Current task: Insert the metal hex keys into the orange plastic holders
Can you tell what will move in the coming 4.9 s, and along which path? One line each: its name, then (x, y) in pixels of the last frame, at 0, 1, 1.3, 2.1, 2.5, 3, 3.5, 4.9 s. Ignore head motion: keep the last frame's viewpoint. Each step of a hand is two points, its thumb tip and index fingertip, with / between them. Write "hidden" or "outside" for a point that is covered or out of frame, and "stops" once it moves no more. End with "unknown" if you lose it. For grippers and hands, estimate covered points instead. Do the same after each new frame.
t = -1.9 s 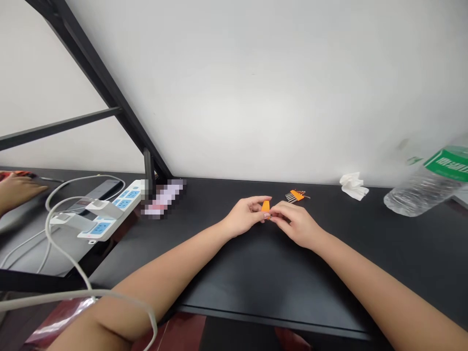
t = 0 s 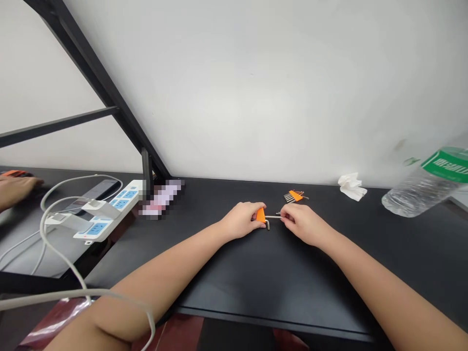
metal hex key: hidden hidden hidden (284, 216) (274, 219) (272, 217) (270, 220) hidden
right hand: (285, 218)/(286, 222) (275, 223)/(271, 225) (272, 222)/(271, 223) (296, 220)/(296, 223) (284, 221)/(285, 224) (282, 218)/(283, 226) (275, 222)/(272, 224) (286, 225)/(287, 226)

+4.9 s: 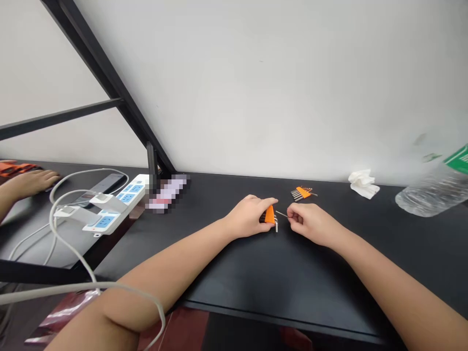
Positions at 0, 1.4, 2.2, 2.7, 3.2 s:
metal hex key: hidden (294, 208) (282, 213) (279, 210) (282, 216)
left hand: (272, 224)/(278, 202) (269, 221)/(273, 201) (271, 221)/(275, 200) (271, 222)/(277, 202) (277, 229)/(283, 211)
right hand: (294, 222)/(295, 222) (304, 209)/(302, 213) (296, 220)/(295, 223) (290, 214)/(287, 218) (284, 215)/(282, 221)

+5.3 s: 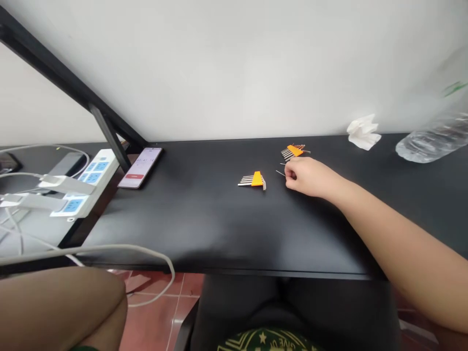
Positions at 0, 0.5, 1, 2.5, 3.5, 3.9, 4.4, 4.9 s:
orange hex key holder: (257, 179) (257, 179) (257, 179) (261, 179) (262, 180) (269, 185) (259, 176) (262, 178)
metal hex key: (281, 174) (281, 175) (273, 175) (270, 173) (269, 174) (273, 177) hidden hidden
metal hex key: (283, 164) (283, 164) hidden hidden hidden hidden (288, 172) (271, 171)
right hand: (291, 180)/(293, 181) (289, 181)/(291, 182) (287, 182)/(285, 181) (281, 172)/(279, 179) (276, 176)/(272, 180) (272, 172)/(278, 171) (296, 178)/(298, 179) (281, 178)/(281, 178)

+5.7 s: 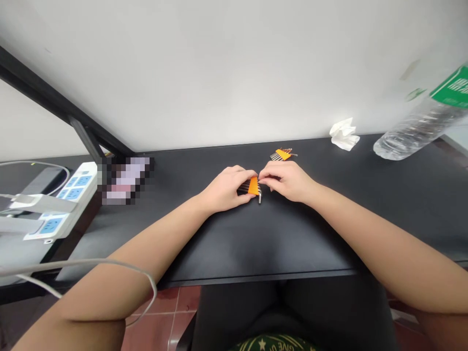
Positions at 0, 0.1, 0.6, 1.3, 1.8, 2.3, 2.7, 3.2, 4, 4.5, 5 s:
orange hex key holder: (254, 186) (255, 190) (257, 189) (259, 187) (268, 186) (269, 181) (248, 177) (238, 175) stops
orange hex key holder: (283, 154) (283, 154) (283, 154) (283, 154) (283, 154) (283, 154) (283, 154) (281, 162) (267, 180) (266, 192) (256, 183)
left hand: (252, 195)/(258, 179) (254, 197)/(260, 181) (257, 199)/(260, 181) (259, 198)/(263, 178) (222, 153)/(237, 153) (192, 143)/(219, 146) (181, 148)/(212, 147) (178, 153)/(198, 147) (180, 148)/(187, 153) (177, 149)/(188, 152) (168, 150)/(190, 146)
right hand: (262, 181)/(262, 184) (259, 184)/(262, 184) (263, 178)/(261, 179) (259, 178)/(261, 175) (260, 176)/(265, 175) (274, 180)/(270, 180) (264, 183)/(255, 177) (279, 167)/(275, 162) (266, 183)/(265, 180) (267, 197)/(268, 193) (257, 190)/(258, 184)

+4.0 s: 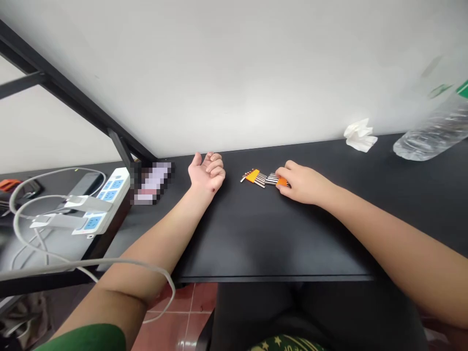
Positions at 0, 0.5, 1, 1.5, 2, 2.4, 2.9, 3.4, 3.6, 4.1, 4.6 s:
orange hex key holder: (252, 176) (252, 176) (252, 176) (247, 169) stops
orange hex key holder: (282, 181) (280, 193) (271, 185) (263, 189) stops
left hand: (199, 152)/(206, 157) (197, 153)/(207, 156) (189, 155)/(209, 151) (243, 174)/(239, 176) (262, 197)/(257, 189) (262, 197)/(256, 192) (264, 196)/(263, 190) (260, 195)/(261, 186) stops
right hand: (280, 185)/(279, 181) (282, 197)/(283, 194) (271, 191)/(272, 185) (271, 193)/(270, 190) (269, 199)/(262, 191) (268, 195)/(265, 196) (269, 194)/(264, 197) (275, 188)/(274, 195) (276, 192)/(277, 194) (283, 187)/(280, 189) (282, 184)/(280, 184)

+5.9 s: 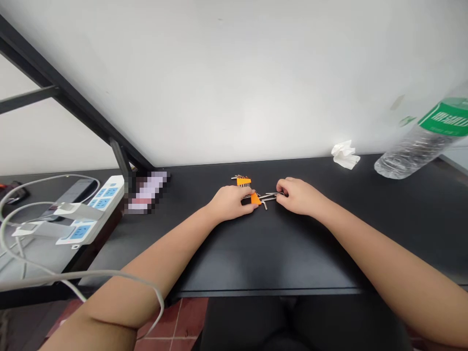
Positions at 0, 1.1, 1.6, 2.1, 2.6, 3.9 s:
orange hex key holder: (255, 199) (255, 198) (256, 199) (255, 199) (255, 200) (263, 210)
bunch of metal hex keys: (269, 196) (273, 198) (264, 200) (273, 195) (283, 182) (291, 182)
left hand: (256, 205)/(253, 198) (255, 205)/(253, 197) (255, 205)/(254, 195) (255, 205)/(255, 195) (255, 206)/(256, 196) (262, 218)/(261, 209)
right hand: (280, 197)/(280, 195) (284, 200)/(283, 198) (266, 204)/(271, 203) (283, 197)/(280, 193) (294, 186)/(290, 183) (269, 205)/(269, 208)

